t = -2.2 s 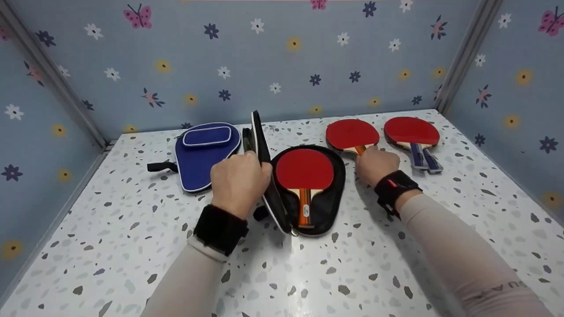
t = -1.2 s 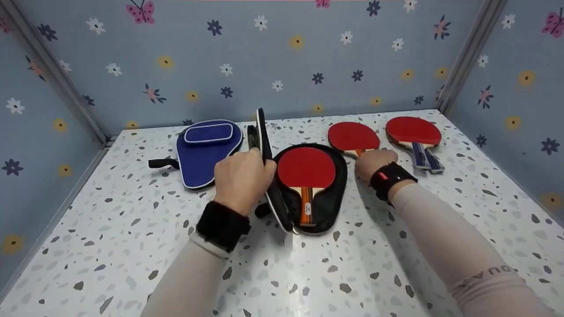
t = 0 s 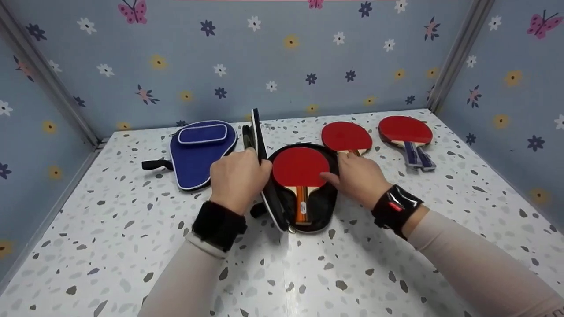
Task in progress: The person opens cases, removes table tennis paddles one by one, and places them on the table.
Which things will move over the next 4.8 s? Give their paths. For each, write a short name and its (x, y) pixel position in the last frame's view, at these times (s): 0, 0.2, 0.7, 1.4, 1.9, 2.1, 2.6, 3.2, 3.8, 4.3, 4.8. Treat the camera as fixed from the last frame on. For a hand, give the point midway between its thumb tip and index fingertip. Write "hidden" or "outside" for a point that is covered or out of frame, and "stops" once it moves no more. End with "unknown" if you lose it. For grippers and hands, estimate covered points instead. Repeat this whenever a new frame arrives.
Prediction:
red paddle with orange handle: (301, 175) (301, 175) (302, 175) (302, 174) (304, 171) (304, 170) (308, 165) (331, 142) (353, 138) stops
right hand: (325, 167) (307, 185) (296, 201) (306, 198) (315, 194) (316, 181) (324, 178) (343, 159) (361, 152) stops

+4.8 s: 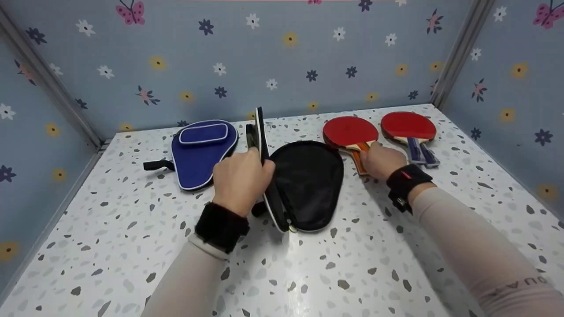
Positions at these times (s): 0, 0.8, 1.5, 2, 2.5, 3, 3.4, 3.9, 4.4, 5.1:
olive green paddle case: (286, 180) (288, 180) (300, 173) (305, 172) (307, 177) (308, 178) (298, 171) (287, 154) (280, 146) (282, 144)
left hand: (255, 160) (260, 159) (291, 163) (311, 176) (321, 187) (325, 220) (319, 205) (310, 180) (304, 168) (300, 151)
right hand: (363, 152) (360, 154) (363, 153) (358, 148) (349, 149) (347, 144) stops

